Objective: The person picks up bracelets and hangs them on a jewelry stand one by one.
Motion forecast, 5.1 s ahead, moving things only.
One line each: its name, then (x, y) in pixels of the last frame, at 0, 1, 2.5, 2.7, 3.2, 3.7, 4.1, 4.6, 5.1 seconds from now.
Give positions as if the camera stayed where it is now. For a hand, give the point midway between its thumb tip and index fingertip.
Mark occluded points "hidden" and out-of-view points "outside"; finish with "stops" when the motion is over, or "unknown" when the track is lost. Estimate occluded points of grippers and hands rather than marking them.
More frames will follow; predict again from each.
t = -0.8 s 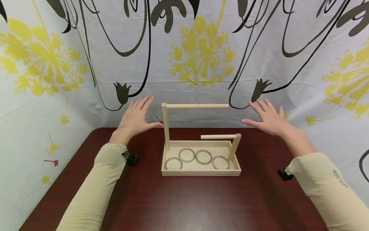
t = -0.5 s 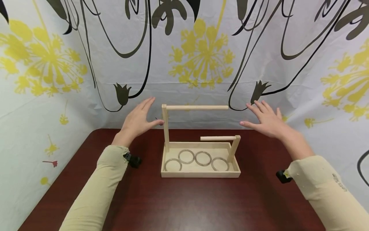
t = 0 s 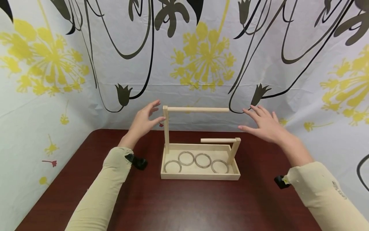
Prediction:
right hand: (244, 118) (240, 122) (211, 141) (208, 142) (201, 147) (186, 154) (182, 159) stops

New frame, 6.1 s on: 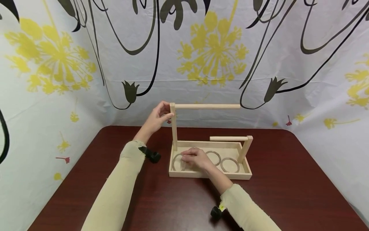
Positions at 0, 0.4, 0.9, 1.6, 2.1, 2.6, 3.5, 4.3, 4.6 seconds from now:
translucent pink bracelet: (180, 162) (179, 161) (180, 148) (185, 146) (187, 142) (189, 140) (198, 134) (216, 128) (222, 126)
right hand: (186, 156) (185, 158) (185, 152) (189, 148) (191, 141) (193, 136) (202, 131) (220, 123) (228, 120)

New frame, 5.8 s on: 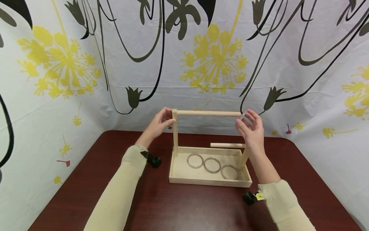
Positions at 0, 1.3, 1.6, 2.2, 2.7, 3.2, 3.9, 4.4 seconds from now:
translucent pink bracelet: (241, 119) (232, 116) (230, 116) (222, 118) (218, 119) stops
right hand: (246, 115) (236, 114) (232, 115) (226, 117) (222, 118) stops

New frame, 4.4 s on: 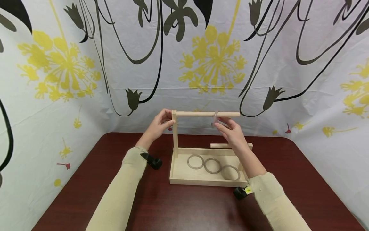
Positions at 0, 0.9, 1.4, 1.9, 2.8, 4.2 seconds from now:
right hand: (221, 119) (223, 120) (224, 122) (226, 123) (226, 129) (205, 153)

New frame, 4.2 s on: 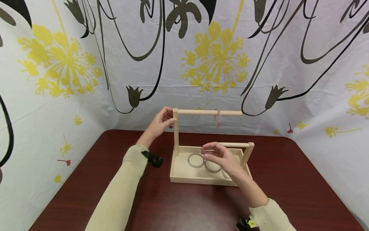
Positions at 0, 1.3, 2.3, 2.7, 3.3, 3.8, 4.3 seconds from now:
translucent pink bracelet: (196, 160) (196, 160) (188, 165) (188, 165) (186, 165) (186, 162) (186, 159)
right hand: (206, 152) (201, 153) (189, 164) (190, 166) (188, 162) (187, 159) (189, 157)

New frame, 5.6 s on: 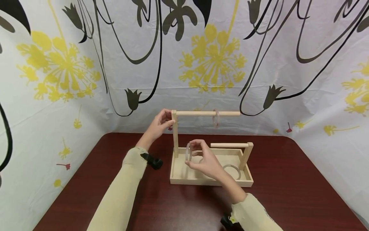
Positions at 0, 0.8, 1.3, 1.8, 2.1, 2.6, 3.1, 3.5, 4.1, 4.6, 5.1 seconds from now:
translucent pink bracelet: (189, 153) (202, 144) (212, 140) (221, 135) (226, 131) (232, 126) (234, 123) (239, 120) (235, 116) (229, 116) (225, 117)
right hand: (191, 152) (205, 145) (216, 141) (225, 135) (229, 132) (237, 126) (239, 122) (243, 120) (239, 115) (234, 114) (230, 115)

